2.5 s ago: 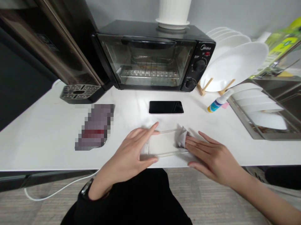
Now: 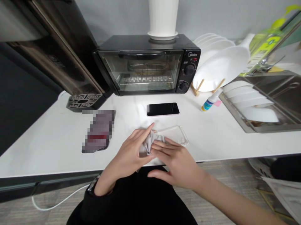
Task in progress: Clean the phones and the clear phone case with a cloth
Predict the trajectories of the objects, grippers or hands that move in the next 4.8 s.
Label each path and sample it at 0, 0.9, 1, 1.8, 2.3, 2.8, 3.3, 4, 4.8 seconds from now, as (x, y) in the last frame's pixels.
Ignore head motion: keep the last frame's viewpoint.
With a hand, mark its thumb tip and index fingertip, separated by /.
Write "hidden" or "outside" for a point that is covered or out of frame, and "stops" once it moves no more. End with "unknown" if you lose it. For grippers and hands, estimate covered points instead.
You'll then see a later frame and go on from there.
light grey cleaning cloth: (152, 143) (179, 139) (179, 138) (171, 131) (178, 136) (154, 142) (153, 141) (148, 140) (154, 145)
left hand: (154, 152)/(155, 123) (156, 154)/(158, 124) (157, 155)/(158, 124) (158, 154)/(158, 123) (157, 154)/(158, 124) (156, 154)/(156, 124) (156, 154)/(156, 124) (156, 153)/(154, 123) (157, 157)/(155, 124)
right hand: (145, 181)/(148, 154) (182, 164)/(177, 147) (180, 159)/(178, 141) (163, 160)/(168, 137) (181, 158)/(176, 144) (159, 167)/(156, 150) (151, 174)/(151, 146) (140, 178)/(145, 147) (155, 182)/(154, 155)

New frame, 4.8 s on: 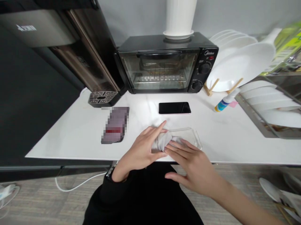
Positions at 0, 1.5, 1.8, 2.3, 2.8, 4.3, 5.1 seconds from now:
light grey cleaning cloth: (165, 141) (192, 133) (163, 140) (161, 138) (194, 134) (161, 138) (173, 144)
right hand: (165, 175)/(164, 150) (182, 159)/(184, 140) (157, 177)/(161, 149) (154, 169)/(161, 144) (184, 157)/(184, 139) (154, 170)/(159, 144) (173, 168)/(172, 152)

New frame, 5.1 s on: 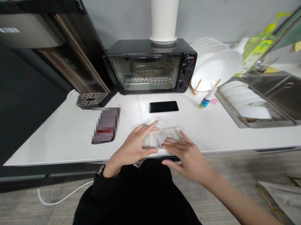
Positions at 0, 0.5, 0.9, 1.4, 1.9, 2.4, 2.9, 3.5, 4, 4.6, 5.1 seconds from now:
light grey cleaning cloth: (163, 139) (152, 137) (173, 128) (179, 135) (166, 138) (152, 137) (150, 135) (152, 136) (176, 136) (179, 138) (178, 140)
right hand: (163, 160)/(162, 146) (144, 167)/(149, 145) (160, 151)/(166, 132) (179, 150)/(176, 139) (166, 160)/(164, 145) (146, 168)/(150, 146) (140, 165)/(149, 142) (141, 163)/(153, 139) (167, 156)/(172, 136) (173, 154)/(176, 137) (177, 157)/(176, 143)

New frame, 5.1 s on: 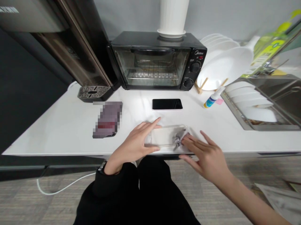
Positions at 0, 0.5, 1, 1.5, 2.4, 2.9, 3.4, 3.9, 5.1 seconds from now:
light grey cleaning cloth: (181, 139) (157, 140) (153, 136) (165, 132) (168, 139) (153, 136) (159, 133) (180, 134) (183, 136)
right hand: (180, 156)/(179, 142) (151, 163)/(155, 144) (139, 164)/(151, 141) (149, 154)/(161, 133) (167, 162)/(169, 145) (141, 163)/(152, 141) (143, 156)/(160, 133) (170, 154)/(178, 135) (176, 149)/(180, 136)

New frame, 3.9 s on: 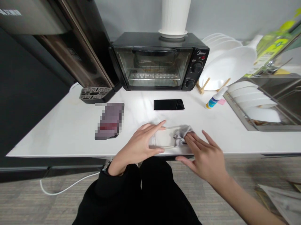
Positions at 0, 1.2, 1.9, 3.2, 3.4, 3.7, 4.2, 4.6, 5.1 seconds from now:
clear phone case: (171, 137) (171, 139) (172, 139) (165, 122) (164, 123) (164, 123) (165, 124) stops
light grey cleaning cloth: (182, 136) (185, 137) (171, 137) (197, 121) (196, 120) (207, 115) (148, 133) stops
left hand: (163, 150)/(168, 121) (163, 151)/(167, 120) (163, 152)/(168, 122) (157, 128)/(153, 122) (156, 127)/(154, 122) (157, 128)/(157, 124) (155, 132)/(157, 135) (154, 139)/(157, 135) (152, 135)/(154, 142)
right hand: (172, 156)/(180, 137) (178, 151)/(182, 138) (162, 151)/(168, 138) (199, 116)/(195, 115) (205, 113)/(198, 115) (217, 111)/(206, 121) (157, 144)/(151, 125) (146, 158)/(149, 128) (140, 161)/(147, 128)

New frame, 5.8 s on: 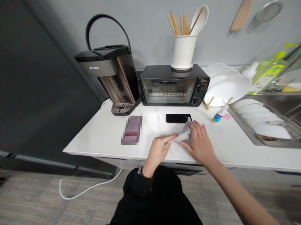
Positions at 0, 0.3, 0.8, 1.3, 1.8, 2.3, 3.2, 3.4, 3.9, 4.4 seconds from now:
light grey cleaning cloth: (186, 131) (165, 141) (180, 130) (189, 129) (178, 130) (163, 135) (167, 139) (179, 132) (163, 140) (184, 125)
left hand: (171, 141)/(178, 138) (165, 143)/(171, 144) (169, 141)/(173, 139) (171, 140)/(174, 139) (169, 140)/(172, 141) (167, 141)/(169, 146) (168, 140)/(169, 146) (169, 140)/(172, 141) (167, 142)/(167, 149) (169, 140)/(173, 142)
right hand: (176, 143)/(185, 125) (161, 157)/(166, 133) (170, 146)/(179, 126) (174, 140)/(186, 124) (165, 144)/(175, 126) (157, 158)/(165, 132) (163, 156)/(167, 131) (166, 150)/(177, 125) (161, 162)/(164, 135) (170, 145)/(179, 124)

